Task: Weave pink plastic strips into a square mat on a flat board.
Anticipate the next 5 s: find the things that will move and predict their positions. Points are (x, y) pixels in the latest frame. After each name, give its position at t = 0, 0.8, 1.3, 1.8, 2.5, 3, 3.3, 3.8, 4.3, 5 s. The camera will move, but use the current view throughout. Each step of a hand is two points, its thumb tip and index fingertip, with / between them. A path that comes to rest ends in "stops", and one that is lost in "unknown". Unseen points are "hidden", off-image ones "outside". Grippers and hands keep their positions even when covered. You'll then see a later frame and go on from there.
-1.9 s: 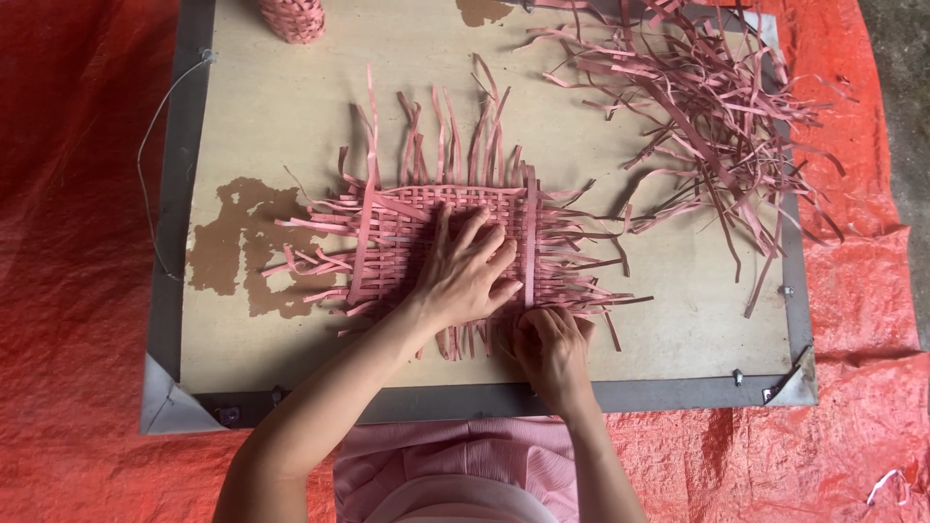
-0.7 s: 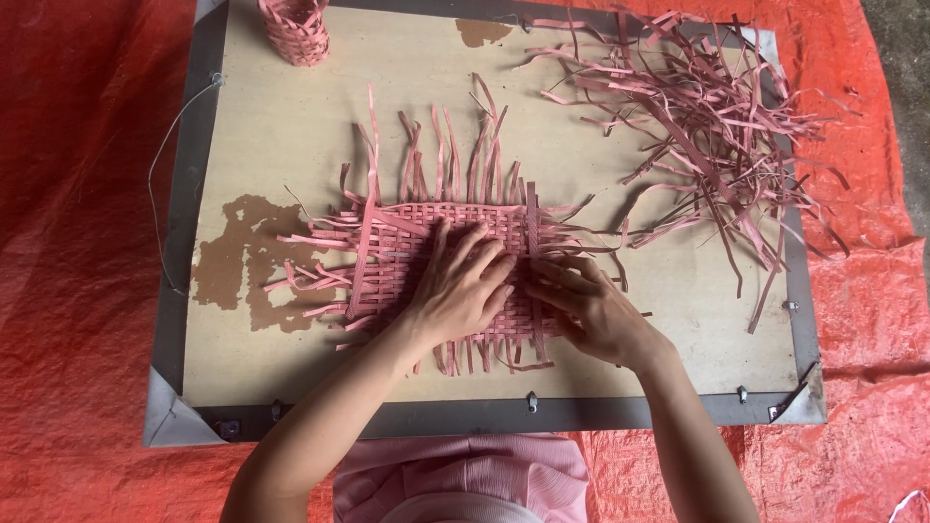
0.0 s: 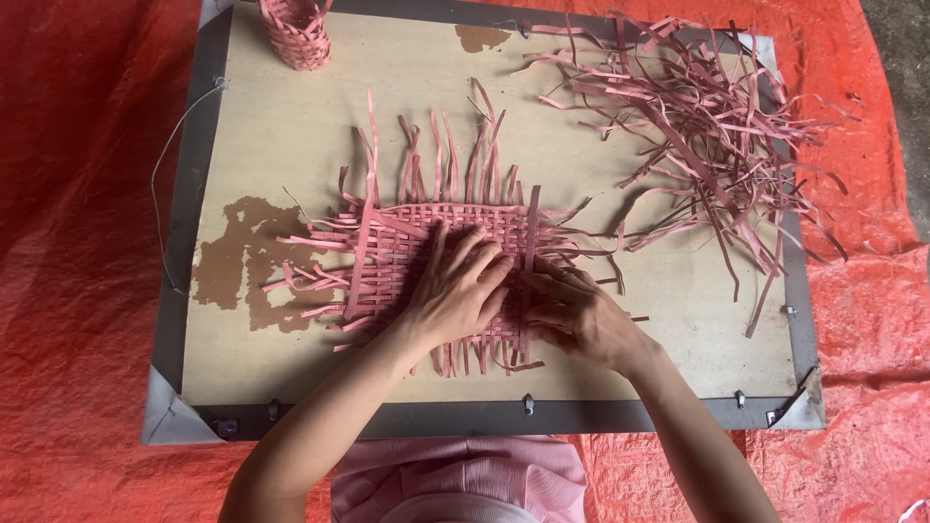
wide pink plastic strip: (529, 270) (539, 265) (532, 284) (462, 335) (455, 345) (474, 293) (457, 334) (455, 332) (457, 339) (466, 382)
wide pink plastic strip: (529, 259) (536, 253) (529, 274) (527, 263) (528, 262) (528, 262) (528, 262) (506, 271) (492, 289) (498, 296)
left hand: (505, 289)/(508, 265) (489, 281)/(497, 280) (532, 328)/(538, 328) (469, 351)/(486, 338) (482, 361)/(483, 349) (471, 367)/(480, 343) (482, 390)/(501, 367) (476, 388)/(499, 370) (467, 387)/(494, 368) (496, 405)/(500, 370)
right hand: (521, 336)/(519, 319) (538, 279)/(536, 279) (560, 298)/(544, 301) (546, 345)/(548, 348) (531, 357)/(517, 336) (546, 332)/(543, 324) (522, 349)/(517, 341) (532, 354)/(520, 344) (544, 352)/(532, 343) (540, 377)/(528, 375)

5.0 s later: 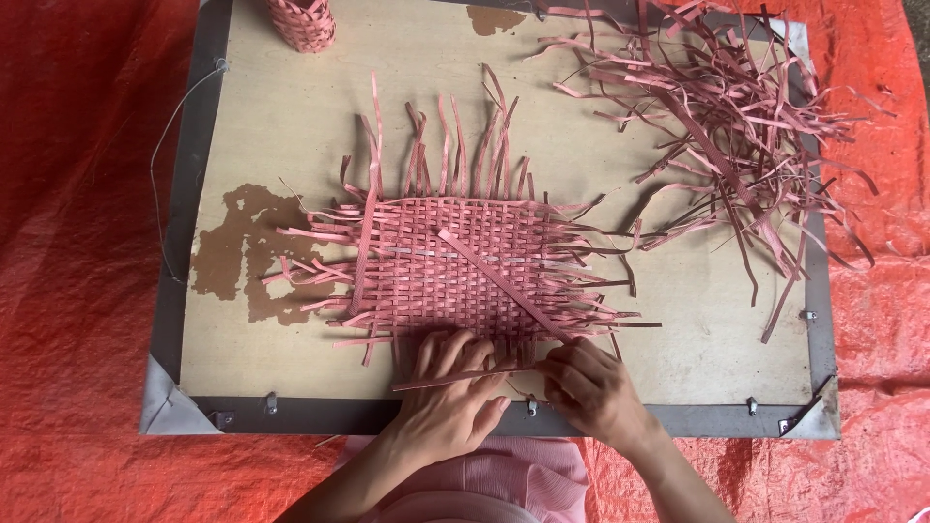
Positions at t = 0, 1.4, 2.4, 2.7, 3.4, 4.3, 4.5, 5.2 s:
wide pink plastic strip: (474, 375) (481, 357) (467, 327) (464, 336) (461, 353) (453, 347) stops
wide pink plastic strip: (504, 286) (504, 286) (504, 286) (508, 288) (504, 297) (500, 322) stops
left hand: (504, 400)/(509, 364) (494, 389)/(502, 364) (491, 386)/(498, 364) (488, 387)/(499, 361) (490, 388)/(496, 365) (486, 392)/(497, 367) (493, 385)/(494, 366) (470, 389)/(495, 362)
right hand: (549, 373)/(537, 371) (538, 368)/(544, 390) (521, 353)/(506, 332) (514, 347)/(498, 348) (542, 346)/(530, 334) (540, 347)/(550, 341) stops

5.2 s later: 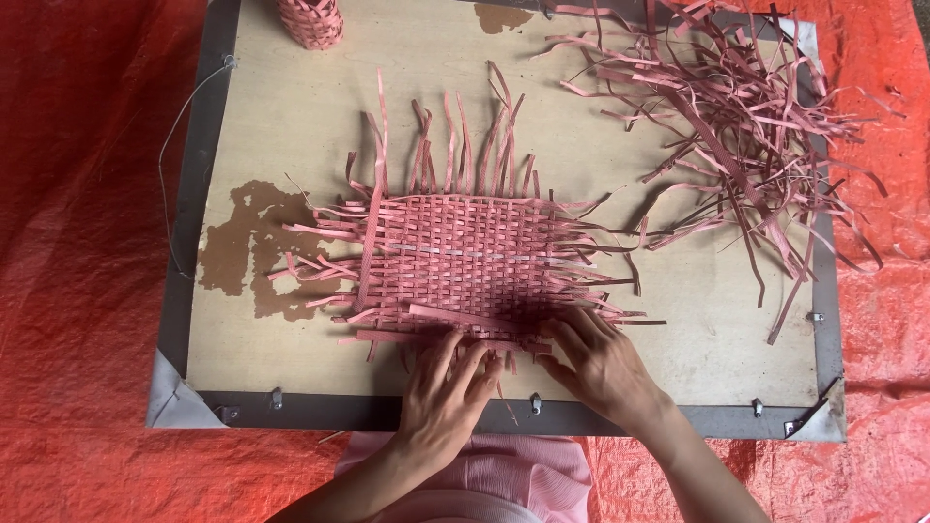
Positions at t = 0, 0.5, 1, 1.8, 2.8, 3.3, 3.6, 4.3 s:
wide pink plastic strip: (450, 340) (447, 341) (459, 331) (459, 357) (462, 337) (462, 355) (457, 350) (450, 347)
left hand: (469, 387)/(495, 360) (481, 374)/(491, 367) (486, 350)/(486, 354) (479, 385)/(483, 375) (487, 353)/(478, 343) (455, 329)/(476, 311) (445, 370)/(438, 346) (418, 351)/(412, 339)
right hand: (539, 351)/(547, 334) (498, 358)/(496, 343) (519, 349)/(519, 341) (499, 355)/(497, 341) (510, 350)/(505, 340) (504, 360)/(490, 352) (500, 356)/(495, 353) (503, 362)/(479, 346)

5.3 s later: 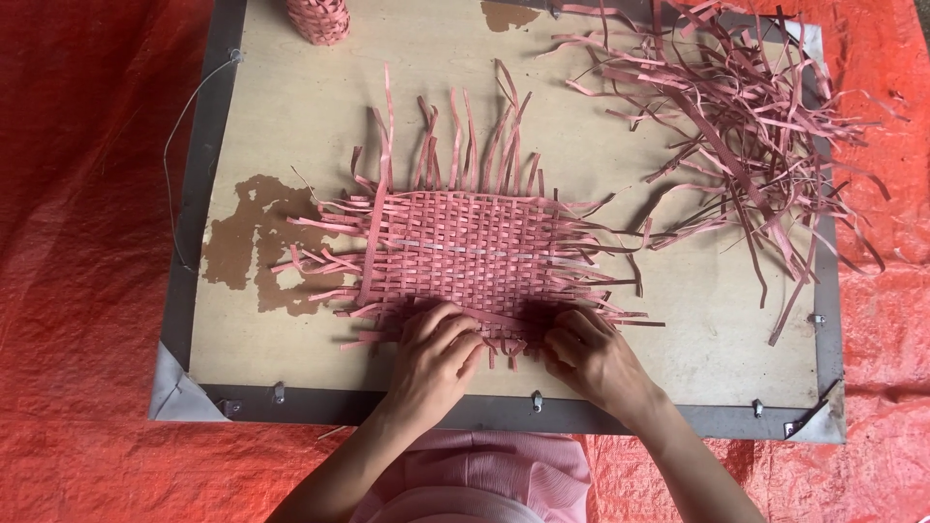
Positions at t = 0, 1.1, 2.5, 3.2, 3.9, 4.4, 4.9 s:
wide pink plastic strip: (458, 340) (467, 341) (451, 322) (454, 335) (440, 345) (434, 347) (429, 346)
left hand: (478, 342)/(477, 344) (467, 339)/(471, 326) (447, 368)/(444, 370) (447, 327)/(453, 327) (426, 371)/(438, 339) (430, 362)/(421, 333) (429, 358)/(407, 346)
right hand: (546, 343)/(553, 347) (480, 362)/(477, 350) (477, 348)/(479, 330) (479, 350)/(475, 342) (482, 348)/(449, 338) (457, 353)/(446, 346) (509, 316)/(463, 319)

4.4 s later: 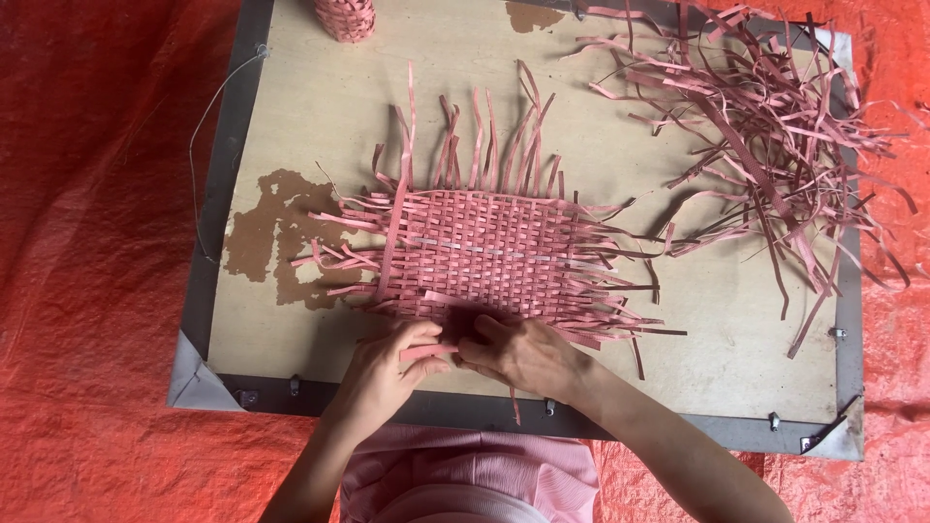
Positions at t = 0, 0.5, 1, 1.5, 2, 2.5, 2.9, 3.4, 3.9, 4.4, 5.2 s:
wide pink plastic strip: (448, 349) (443, 347) (451, 333) (457, 326) (455, 327) (449, 346) (443, 347) (437, 347) (434, 341) stops
left hand: (443, 364)/(435, 334) (441, 359)/(421, 346) (428, 339)/(416, 328) (438, 354)/(453, 353) (450, 339)/(458, 338) (444, 334)/(450, 334) (418, 363)/(441, 339) (410, 350)/(416, 323) (403, 343)/(403, 321) (406, 342)/(398, 325) (405, 355)/(374, 358)
right hand: (471, 355)/(459, 347) (524, 320)/(477, 322) (479, 343)/(482, 341) (476, 345)/(480, 341) (480, 341)/(469, 329) (478, 351)/(465, 347) (477, 352)/(465, 343) (454, 376)/(462, 357) (451, 349)/(457, 348) (439, 351)/(416, 338) (436, 350)/(444, 338)

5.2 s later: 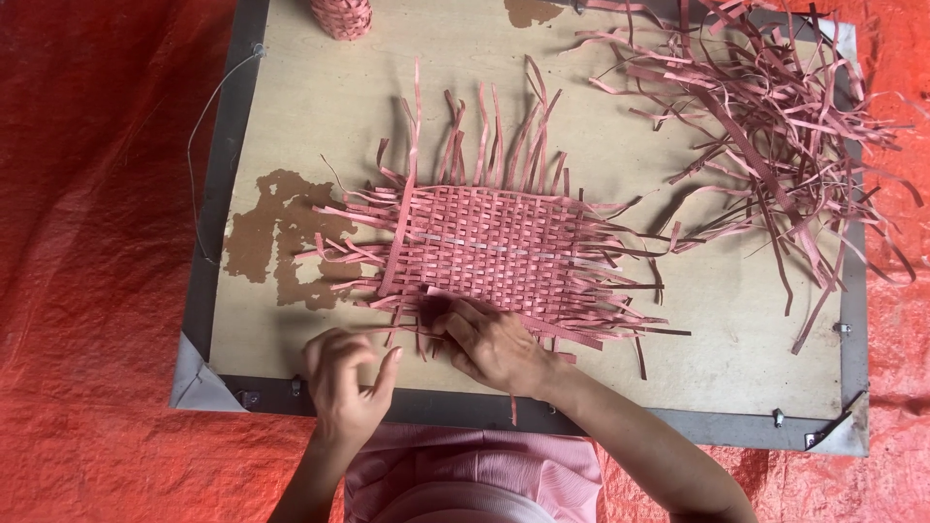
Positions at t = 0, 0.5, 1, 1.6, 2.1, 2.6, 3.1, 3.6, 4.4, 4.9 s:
wide pink plastic strip: (429, 334) (436, 338) (439, 337) (437, 336) (440, 335) (432, 333) (425, 343) (422, 340) (414, 332) (410, 331)
left hand: (405, 351)/(374, 355) (436, 353)/(430, 343) (416, 341)/(427, 335) (436, 357)/(427, 317) (432, 351)/(434, 323) (424, 334)/(421, 329) (406, 331)/(428, 314) (396, 346)/(407, 331) (384, 350)/(377, 341) (391, 347)/(385, 339)
right hand: (436, 346)/(444, 334) (440, 341)/(442, 330) (445, 346)/(436, 330) (444, 345)/(432, 331) (448, 343)/(439, 328) (452, 345)/(442, 331) (441, 350)/(434, 342) (442, 350)/(437, 342) (441, 339)/(409, 325) (439, 346)/(408, 329)

